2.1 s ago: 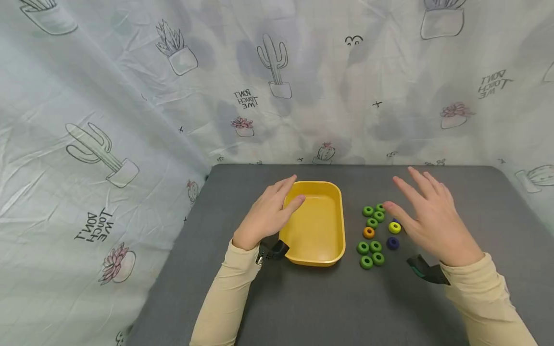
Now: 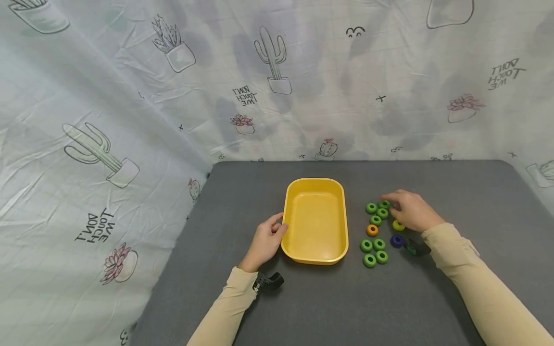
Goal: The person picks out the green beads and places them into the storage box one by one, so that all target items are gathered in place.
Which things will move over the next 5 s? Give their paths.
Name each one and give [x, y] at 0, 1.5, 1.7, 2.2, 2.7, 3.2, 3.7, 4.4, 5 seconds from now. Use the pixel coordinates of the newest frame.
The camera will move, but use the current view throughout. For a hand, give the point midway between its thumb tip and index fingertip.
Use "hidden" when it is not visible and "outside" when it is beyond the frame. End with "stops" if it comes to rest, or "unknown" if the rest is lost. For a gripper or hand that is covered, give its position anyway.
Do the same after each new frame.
green ring bead: [385, 205] [361, 196] [347, 194] [319, 195] [302, 199] [298, 203] stops
right hand: [384, 205] [358, 198] [345, 196] [315, 197] [297, 201] stops

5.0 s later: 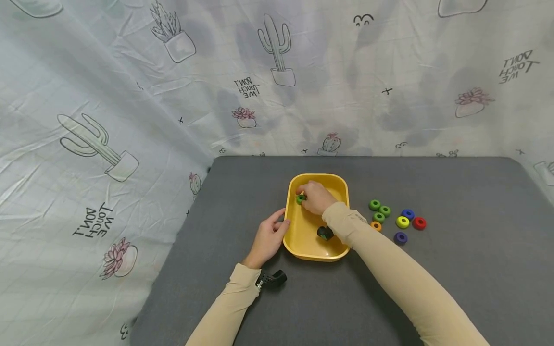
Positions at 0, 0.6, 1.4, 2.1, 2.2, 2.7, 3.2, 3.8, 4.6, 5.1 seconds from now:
right hand: [296, 199] [296, 198] [298, 193] [329, 205] [336, 205] [374, 198] [382, 203] [386, 208] [381, 213] [383, 212]

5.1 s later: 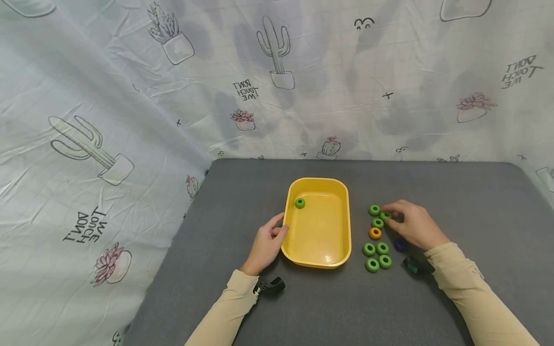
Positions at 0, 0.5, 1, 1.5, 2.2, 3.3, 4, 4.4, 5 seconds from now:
green ring bead: [385, 215] [386, 212] [381, 208] [361, 202] [330, 197] [310, 198] stops
right hand: [383, 217] [384, 213] [377, 211] [357, 204] [325, 200] [305, 200] stops

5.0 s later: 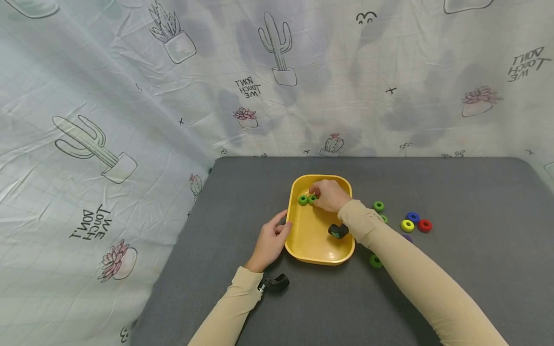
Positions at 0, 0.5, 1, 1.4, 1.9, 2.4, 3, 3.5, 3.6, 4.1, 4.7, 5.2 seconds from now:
right hand: [308, 200] [310, 196] [315, 192] [337, 193] [360, 192] [373, 194] [376, 200] [374, 205] [373, 205] [374, 206] [375, 202] [372, 200]

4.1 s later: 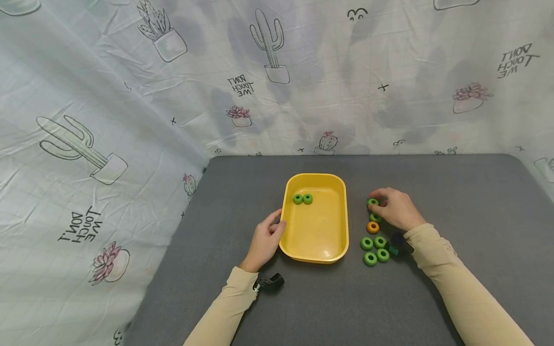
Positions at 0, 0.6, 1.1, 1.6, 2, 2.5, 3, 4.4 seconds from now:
green ring bead: [373, 203] [371, 199] [368, 196] [360, 197] [351, 197] [334, 195] [318, 195] [298, 202]
right hand: [368, 203] [368, 199] [366, 197] [357, 199] [348, 199] [331, 198] [313, 198] [293, 204]

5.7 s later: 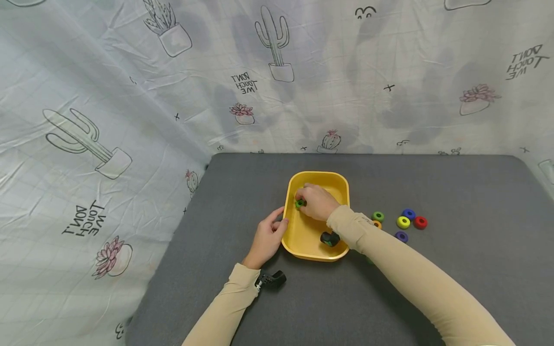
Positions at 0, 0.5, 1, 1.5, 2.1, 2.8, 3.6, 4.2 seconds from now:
right hand: [295, 206] [295, 202] [303, 191] [331, 190] [353, 197] [375, 206] [381, 211] [377, 217]

